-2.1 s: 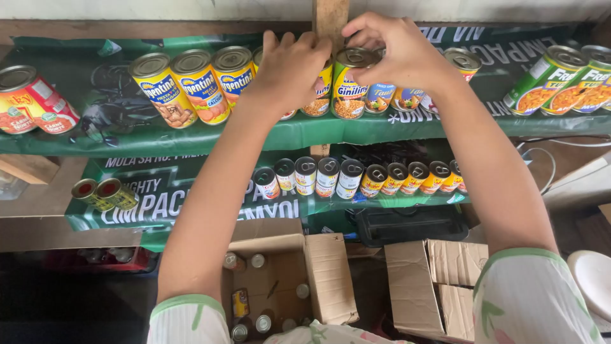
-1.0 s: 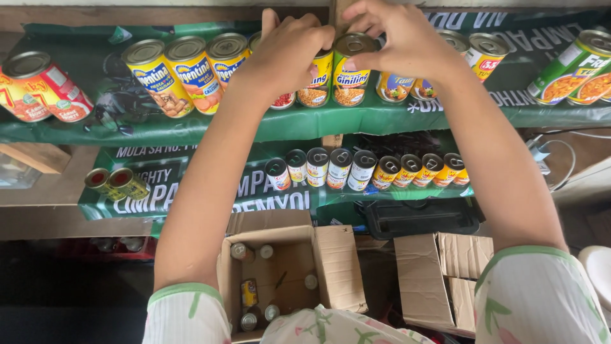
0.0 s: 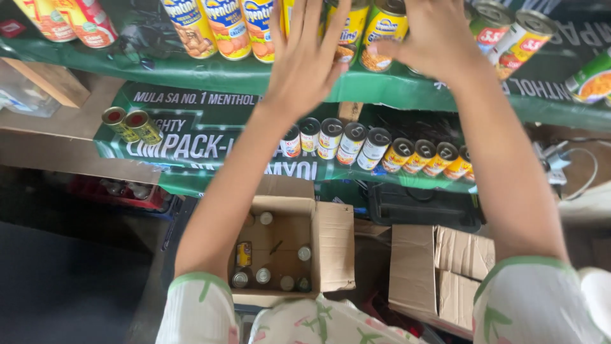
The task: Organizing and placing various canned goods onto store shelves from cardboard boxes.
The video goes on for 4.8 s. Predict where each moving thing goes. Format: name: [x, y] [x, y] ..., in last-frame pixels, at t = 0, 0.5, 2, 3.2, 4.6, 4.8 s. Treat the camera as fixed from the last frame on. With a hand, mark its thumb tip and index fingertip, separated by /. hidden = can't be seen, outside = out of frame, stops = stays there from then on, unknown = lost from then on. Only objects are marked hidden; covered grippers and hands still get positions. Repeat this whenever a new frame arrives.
yellow Argentina Giniling can: [347, 31] hidden hidden [308, 34] stops
red Lucky 7 can: hidden hidden hidden [333, 240] [378, 195] [379, 203]
left hand: [336, 68]/[349, 13] [262, 278]/[249, 260] [226, 342]/[224, 332] [284, 217]/[338, 214] [282, 216]/[307, 209] [290, 216]/[316, 203]

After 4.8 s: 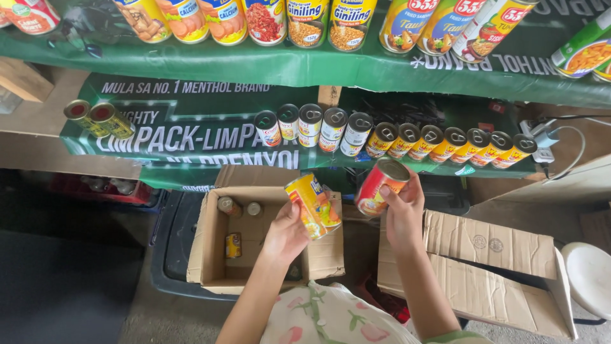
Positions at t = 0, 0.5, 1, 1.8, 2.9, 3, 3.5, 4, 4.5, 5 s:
red Lucky 7 can: [381, 186] [363, 198] [331, 165] [74, 33] [228, 186] [271, 250] outside outside [131, 121] [122, 11]
yellow Argentina meat loaf can: [313, 205] [298, 216] [276, 207] [72, 158] [213, 205] [240, 232] outside [232, 326] [109, 160] [120, 104]
left hand: [292, 202]/[317, 189] [282, 211]/[315, 188] [258, 200]/[291, 184] [86, 161]/[78, 123] [218, 217]/[229, 180] [241, 243]/[260, 206] outside/[304, 341] [217, 315]/[261, 306] [119, 167]/[127, 138] [129, 117]/[113, 80]
right hand: [384, 188]/[398, 166] [365, 194]/[368, 173] [328, 165]/[327, 139] [66, 60]/[63, 8] [202, 208]/[263, 163] [244, 258]/[310, 222] outside outside/[295, 343] [136, 130]/[164, 108] [121, 26]/outside

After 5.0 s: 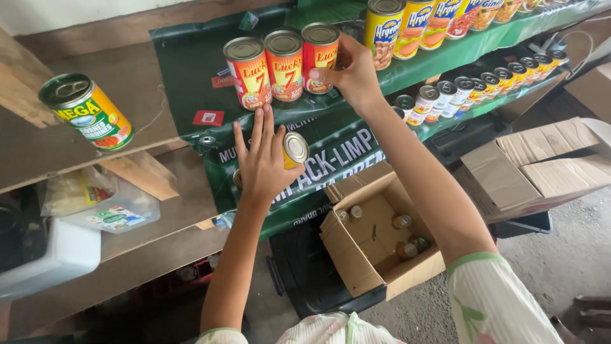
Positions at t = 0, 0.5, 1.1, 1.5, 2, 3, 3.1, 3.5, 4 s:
yellow Argentina meat loaf can: [290, 151] [288, 151] [289, 153] [291, 152] [293, 153] [329, 192] [341, 187] [384, 143] [437, 121]
left hand: [298, 159]/[281, 131] [295, 158]/[278, 133] [292, 159]/[277, 134] [292, 158]/[276, 133] [295, 163]/[277, 132] [338, 186]/[332, 171] [357, 184]/[345, 166] [397, 140]/[365, 103] [458, 119]/[417, 81]
right hand: [308, 74]/[317, 40] [307, 76]/[318, 39] [308, 77]/[318, 37] [304, 82]/[334, 23] [294, 88]/[349, 15] [333, 221]/[339, 163] [343, 219]/[351, 160] [400, 179]/[398, 143] [438, 152]/[451, 88]

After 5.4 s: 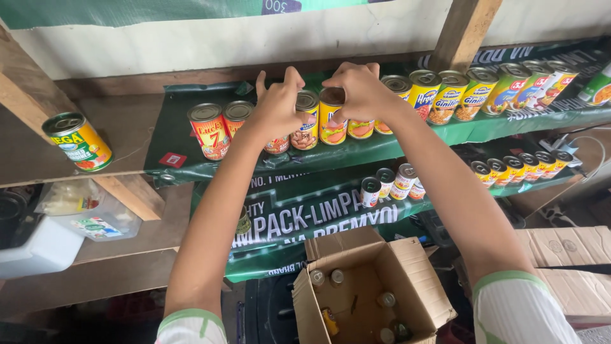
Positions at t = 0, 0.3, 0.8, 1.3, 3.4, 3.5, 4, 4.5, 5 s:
yellow Argentina meat loaf can: [332, 117] [336, 121] [329, 153] stops
yellow Argentina sausage can: [305, 121] [307, 123] [307, 124] [302, 163] stops
small yellow adobo can: [337, 277] [337, 277] [337, 277] [337, 277] [361, 327] [365, 329] [374, 291] [337, 287] [333, 288]
small orange-yellow can with green stripe: [386, 300] [386, 300] [386, 300] [386, 300] [354, 312] [353, 314] [347, 286] [381, 270] [383, 287]
left hand: [310, 121]/[298, 85] [313, 122]/[299, 88] [316, 130]/[303, 81] [327, 311]/[322, 293] outside outside [355, 289]/[351, 275] [326, 279]/[344, 269] [324, 283]/[344, 277]
right hand: [337, 128]/[327, 88] [340, 129]/[328, 91] [340, 137]/[338, 87] [401, 299]/[393, 290] [354, 315]/[357, 297] [356, 315]/[355, 297] [371, 285]/[349, 259] [389, 259]/[369, 269] [395, 281]/[375, 289]

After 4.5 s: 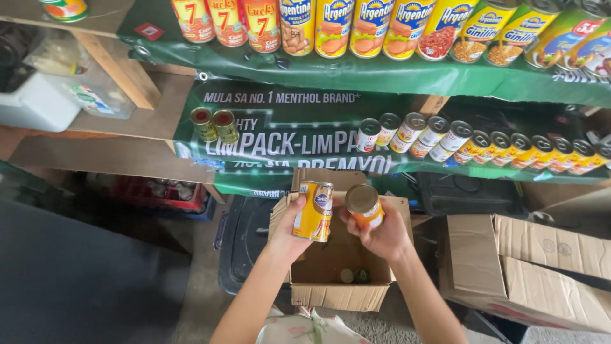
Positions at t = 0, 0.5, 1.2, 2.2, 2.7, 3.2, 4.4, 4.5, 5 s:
small yellow adobo can: [313, 211] [310, 214] [316, 217] [300, 242] [338, 257] [419, 235] [491, 139] [490, 139] [495, 140]
small orange-yellow can with green stripe: [365, 206] [362, 225] [383, 217] [388, 251] [397, 286] [476, 265] [526, 142] [526, 142] [520, 144]
left hand: [298, 196]/[322, 193] [298, 202]/[322, 202] [315, 233]/[321, 212] [296, 224]/[313, 219] [323, 225]/[353, 239] [423, 235]/[418, 217] [500, 155]/[492, 125] stops
right hand: [375, 196]/[349, 201] [375, 219]/[350, 221] [401, 228]/[377, 208] [384, 265]/[411, 236] [423, 277]/[400, 258] [490, 253]/[459, 244] [513, 155]/[520, 132] [513, 155]/[520, 132] [510, 158]/[532, 131]

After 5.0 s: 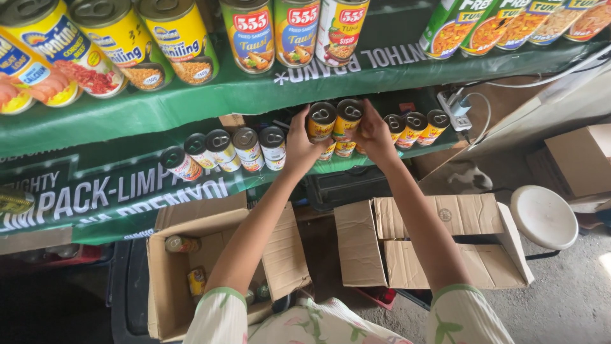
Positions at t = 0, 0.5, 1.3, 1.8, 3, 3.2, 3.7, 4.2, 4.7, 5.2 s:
small yellow adobo can: [321, 121] [307, 129] stops
small orange-yellow can with green stripe: [347, 118] [336, 125] stops
small orange can: [246, 288] [246, 288] [246, 288] [246, 280] [157, 320] [163, 309] [244, 258] [280, 236] [292, 224] [337, 225]
small yellow Wow can: [198, 282] [198, 282] [198, 282] [198, 282] [210, 253] [205, 245] [305, 209] [368, 139] [361, 125] [366, 126]
left hand: [330, 139]/[310, 106] [271, 245]/[254, 226] outside [172, 337]/[158, 333] [138, 321]/[152, 305] [152, 307]/[159, 288] [231, 250]/[248, 235] [265, 225]/[283, 215] [279, 214]/[295, 203] [331, 223]/[343, 207]
right hand: [346, 134]/[361, 99] [321, 192]/[334, 170] [261, 281]/[237, 278] [252, 284]/[243, 277] [205, 262]/[218, 246] [203, 257]/[213, 227] [315, 203]/[302, 196] [363, 151]/[369, 131] [359, 140]/[362, 118] [377, 181]/[394, 155]

